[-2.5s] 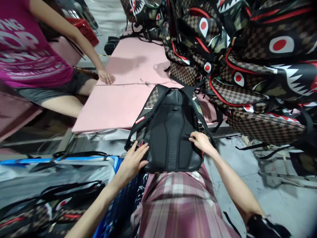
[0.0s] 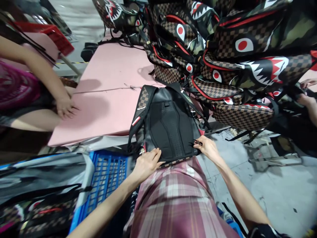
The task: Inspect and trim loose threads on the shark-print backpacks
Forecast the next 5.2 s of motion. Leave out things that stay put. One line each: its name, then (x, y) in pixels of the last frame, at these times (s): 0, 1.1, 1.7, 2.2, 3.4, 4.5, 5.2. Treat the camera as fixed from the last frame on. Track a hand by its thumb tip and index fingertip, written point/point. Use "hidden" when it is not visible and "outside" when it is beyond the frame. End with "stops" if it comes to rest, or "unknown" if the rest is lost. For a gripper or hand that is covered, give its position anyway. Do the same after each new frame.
checkered camo shark-print backpack: (169, 126) (177, 124) (178, 127) (172, 126) (172, 125) (166, 126) (166, 125)
small black thread snips: (197, 143) (168, 173) (178, 168) (208, 137) (205, 136) stops
left hand: (162, 160)/(161, 152) (163, 165)/(162, 149) (166, 163)/(169, 150) (158, 156)/(156, 146) (156, 136)/(161, 134) (137, 144)/(134, 153) (134, 146)/(133, 154)
right hand: (194, 145)/(194, 145) (166, 171)/(171, 165) (180, 165)/(175, 163) (205, 137)/(206, 137) (201, 132)/(205, 135) (198, 133)/(204, 135) (198, 133)/(204, 136)

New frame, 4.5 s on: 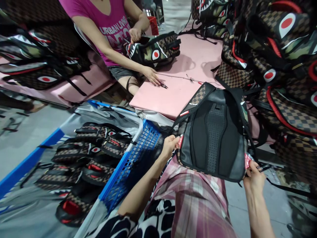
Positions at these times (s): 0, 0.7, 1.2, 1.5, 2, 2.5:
small black thread snips: (258, 169) (259, 169) (235, 161) (223, 157) (257, 143) (230, 154)
left hand: (183, 137)/(177, 143) (180, 137)/(176, 143) (184, 140)/(181, 145) (187, 143)/(185, 142) (184, 124)/(178, 116) (200, 143)/(193, 135)
right hand: (249, 161)/(254, 168) (248, 161)/(254, 168) (244, 158)/(240, 157) (235, 162)/(229, 159) (258, 145)/(257, 142) (226, 152)/(226, 147)

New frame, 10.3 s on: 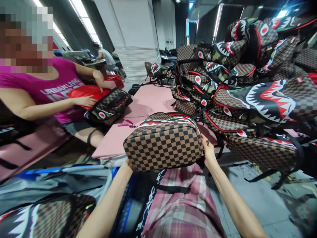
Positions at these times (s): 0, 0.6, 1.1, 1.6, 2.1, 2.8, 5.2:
checkered camo shark-print backpack: (164, 142) (188, 132) (194, 132) (172, 158) (172, 157) (174, 151) (174, 155)
small black thread snips: hidden hidden hidden hidden (196, 153) (208, 137) hidden
right hand: (203, 138)/(200, 134) (211, 141)/(210, 139) (216, 146)/(213, 148) (201, 166)/(200, 163) (195, 151)/(190, 150) (207, 139)/(207, 135) (195, 134)/(193, 134)

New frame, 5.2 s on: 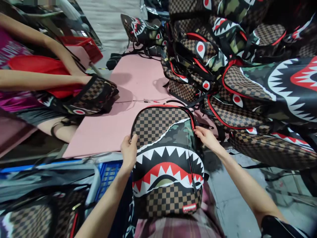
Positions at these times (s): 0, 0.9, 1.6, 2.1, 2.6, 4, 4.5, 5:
checkered camo shark-print backpack: (167, 161) (167, 161) (167, 159) (166, 159) (167, 158) (167, 186) (168, 157) hidden
left hand: (136, 136)/(136, 136) (132, 137)/(129, 137) (136, 138)/(130, 134) (193, 216)/(200, 205) (188, 202)/(194, 197) (122, 150)/(127, 144) (120, 178)/(130, 177) unknown
right hand: (195, 132)/(192, 130) (189, 141)/(191, 141) (193, 150)/(190, 145) (194, 171)/(191, 173) (185, 115)/(183, 114) (202, 138)/(201, 134) (185, 196)/(187, 200) (207, 145)/(205, 146)

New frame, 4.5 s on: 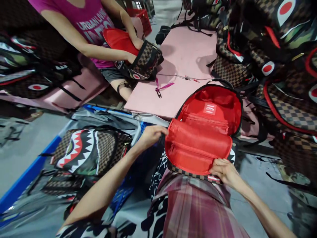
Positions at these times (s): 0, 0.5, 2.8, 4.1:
checkered camo shark-print backpack: (204, 132) hidden (202, 137) (217, 161)
right hand: (211, 170)/(211, 175) (250, 135)/(244, 137) unknown

